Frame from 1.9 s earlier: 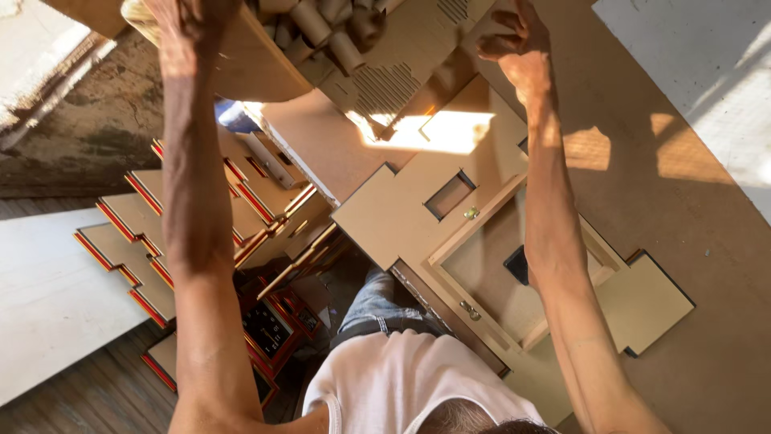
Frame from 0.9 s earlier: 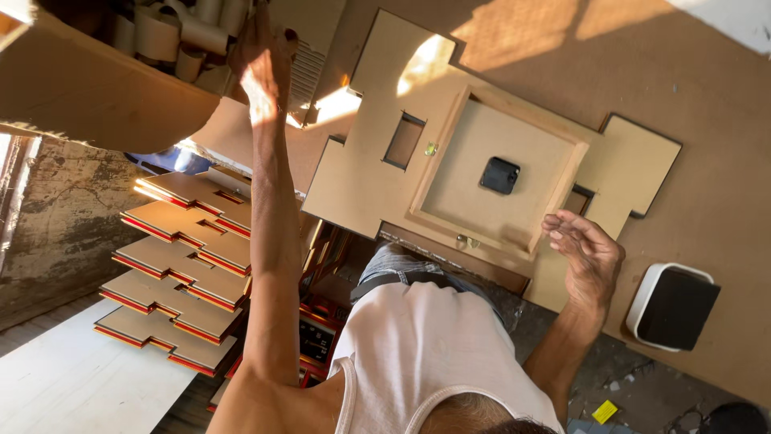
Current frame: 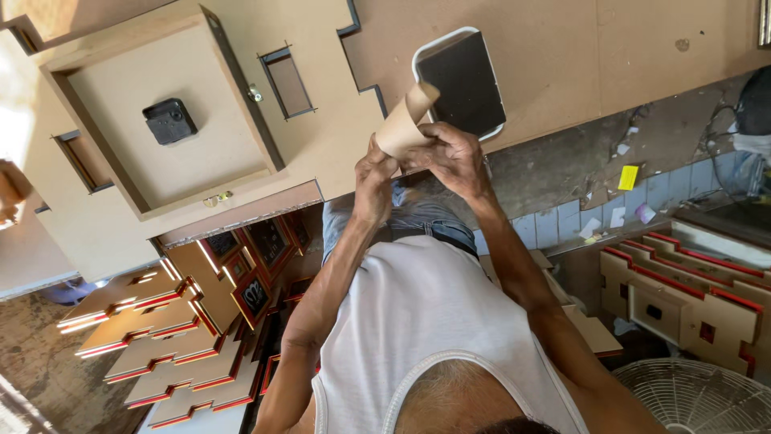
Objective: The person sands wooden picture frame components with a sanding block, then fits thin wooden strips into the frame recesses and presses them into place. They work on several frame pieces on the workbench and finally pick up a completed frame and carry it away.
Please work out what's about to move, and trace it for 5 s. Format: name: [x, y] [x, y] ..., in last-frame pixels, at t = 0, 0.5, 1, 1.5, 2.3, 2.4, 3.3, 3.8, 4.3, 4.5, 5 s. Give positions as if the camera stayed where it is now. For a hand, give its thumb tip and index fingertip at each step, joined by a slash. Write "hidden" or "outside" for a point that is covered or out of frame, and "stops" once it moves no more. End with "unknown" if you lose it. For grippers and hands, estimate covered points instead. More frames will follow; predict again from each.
brown paper tape strip: [406, 121] [419, 79] [409, 78] [407, 70] [407, 68] [407, 68] [410, 67] [447, 138] [472, 134] [488, 143] [318, 226]
left hand: [394, 159]/[404, 149] [404, 32]/[396, 36] [434, 175]/[453, 123] [431, 169]/[449, 103] [439, 166]/[451, 90] [440, 168]/[452, 90] [439, 162]/[446, 84] [442, 161]/[448, 81] [437, 167]/[457, 65] [448, 176]/[470, 64] [280, 238]/[271, 224]
right hand: [411, 156]/[412, 133] [438, 128]/[448, 118] [453, 135]/[478, 125] [461, 137]/[475, 125] [439, 122]/[461, 120] [440, 122]/[468, 116] [438, 125]/[447, 129] [470, 206]/[473, 206] [515, 198]/[516, 196] [527, 190]/[531, 190] [344, 238]/[351, 228]

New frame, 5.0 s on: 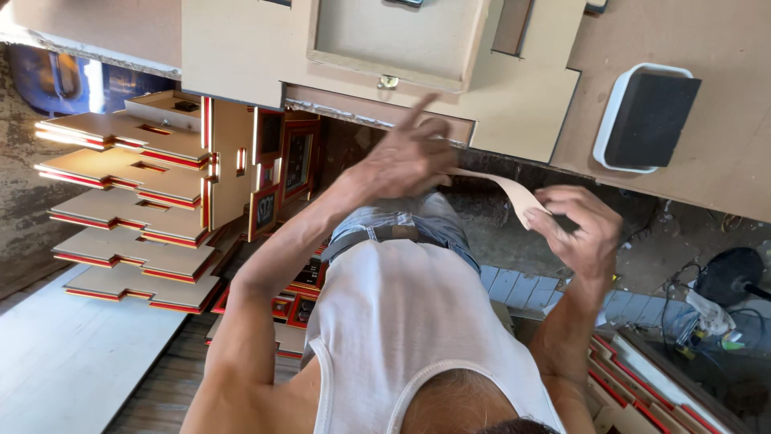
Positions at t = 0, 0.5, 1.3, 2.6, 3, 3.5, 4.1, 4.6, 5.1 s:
brown paper tape strip: [504, 184] [385, 93] [391, 89] stops
left hand: [444, 175]/[451, 156] [320, 73]/[311, 70] [319, 62]/[312, 54] [314, 67]/[307, 62] [315, 68]/[308, 62] [331, 72]/[332, 50] [330, 69]/[330, 49] [360, 73]/[369, 52] [368, 72]/[373, 50]
right hand: [529, 209]/[542, 204] [460, 110]/[472, 107] [469, 104]/[480, 100] [481, 101]/[521, 67] [451, 93]/[457, 80] [455, 90]/[463, 80] [455, 92]/[463, 79] [441, 94]/[450, 78] [417, 98]/[432, 71]

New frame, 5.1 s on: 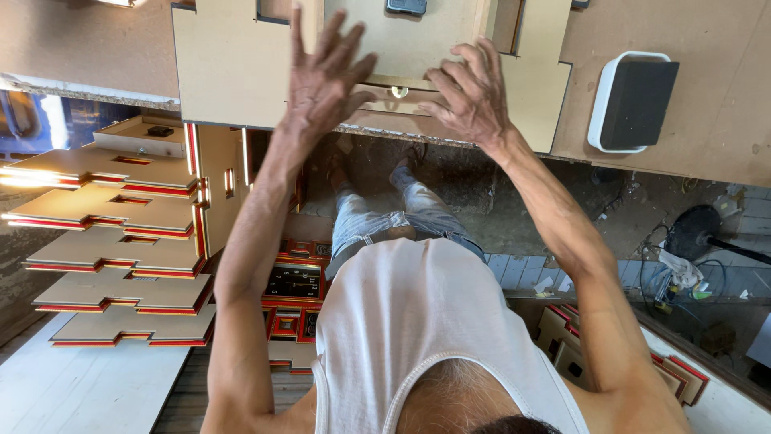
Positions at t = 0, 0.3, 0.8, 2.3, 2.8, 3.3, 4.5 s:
left hand: [369, 84]/[374, 62] [348, 79]/[339, 49] [391, 71]/[390, 70] [320, 77]/[324, 50] [390, 140]/[392, 103] [388, 135]/[380, 96] [457, 101]/[455, 73]
right hand: [420, 105]/[433, 77] [445, 92]/[458, 74] [405, 73]/[408, 71] [445, 91]/[440, 88] [398, 145]/[391, 107] [471, 155]/[481, 111] [489, 103]/[496, 88]

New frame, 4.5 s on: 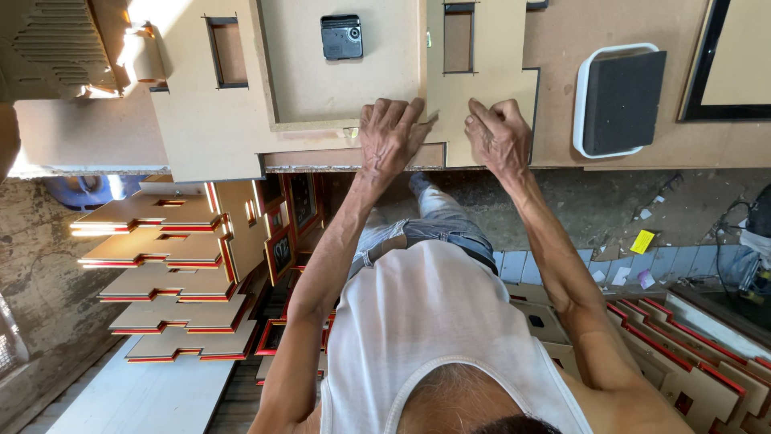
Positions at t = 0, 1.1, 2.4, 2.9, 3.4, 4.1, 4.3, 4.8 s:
wooden clock frame with stepped edges: [342, 37] [342, 37] [342, 37] [342, 37] [347, 47] [345, 47] [357, 38] outside
brown paper tape strip: [347, 140] [347, 140] [347, 140] [347, 140] [350, 144] [350, 142] [353, 134] [263, 30]
left hand: [427, 124]/[418, 98] [338, 125]/[332, 106] [382, 159]/[365, 127] [374, 154]/[353, 124] [357, 127]/[332, 85] [346, 136]/[346, 114] [344, 119]/[350, 102] [304, 39]/[253, 3]
right hand: [465, 118]/[470, 102] [404, 122]/[415, 105] [403, 120]/[414, 105] [401, 117]/[410, 102] [401, 137]/[415, 117] [401, 138]/[411, 122] [403, 138]/[413, 121] [412, 88]/[435, 33]

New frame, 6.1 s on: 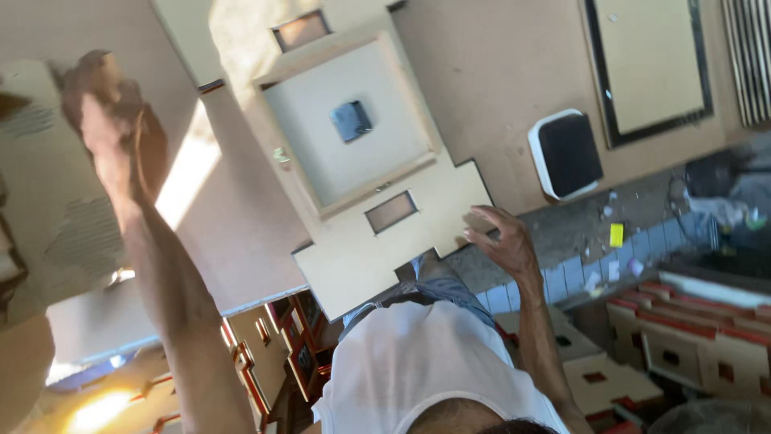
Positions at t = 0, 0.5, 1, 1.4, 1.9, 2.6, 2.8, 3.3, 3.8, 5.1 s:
brown paper tape strip: [102, 75] [591, 254] [647, 221] [613, 138] [593, 125] [595, 126] [609, 147] [599, 130] [598, 129] [598, 165]
left hand: [131, 82]/[111, 55] [530, 265]/[529, 226] [583, 241]/[562, 211] [542, 134]/[526, 128] [564, 211]/[573, 164] [561, 219]/[565, 175] [564, 197]/[561, 146] [557, 230]/[572, 164] [556, 229]/[573, 165] [560, 216]/[573, 153]
right hand: [466, 231]/[475, 206] [529, 266]/[546, 232] [578, 237]/[599, 234] [555, 172]/[559, 169] [560, 178]/[571, 171] [587, 199]/[595, 194] [574, 192]/[588, 180] [551, 190]/[570, 178] [554, 191]/[562, 181] [568, 221]/[571, 220]

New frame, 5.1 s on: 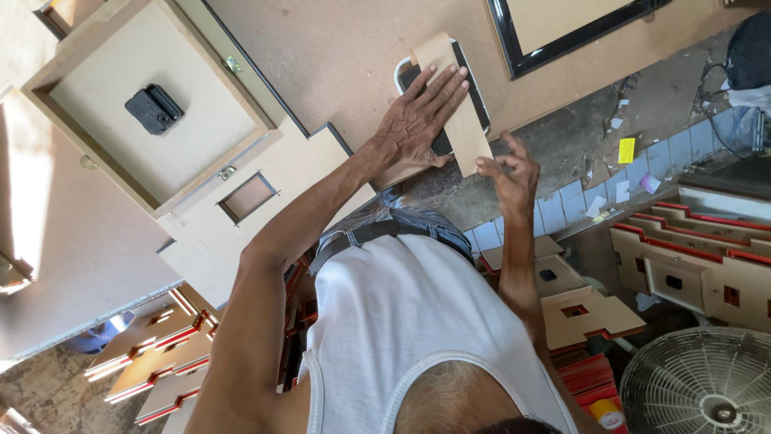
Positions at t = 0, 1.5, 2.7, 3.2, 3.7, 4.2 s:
brown paper tape strip: [455, 106] [412, 168] [251, 156] stops
left hand: [457, 163]/[465, 83] [416, 193]/[429, 152] [199, 190]/[188, 191] [198, 192]/[194, 194] stops
right hand: [480, 163]/[486, 161] [431, 205]/[440, 196] [312, 118]/[320, 103] [308, 112]/[316, 108] [310, 108]/[320, 103] [304, 119]/[292, 93]

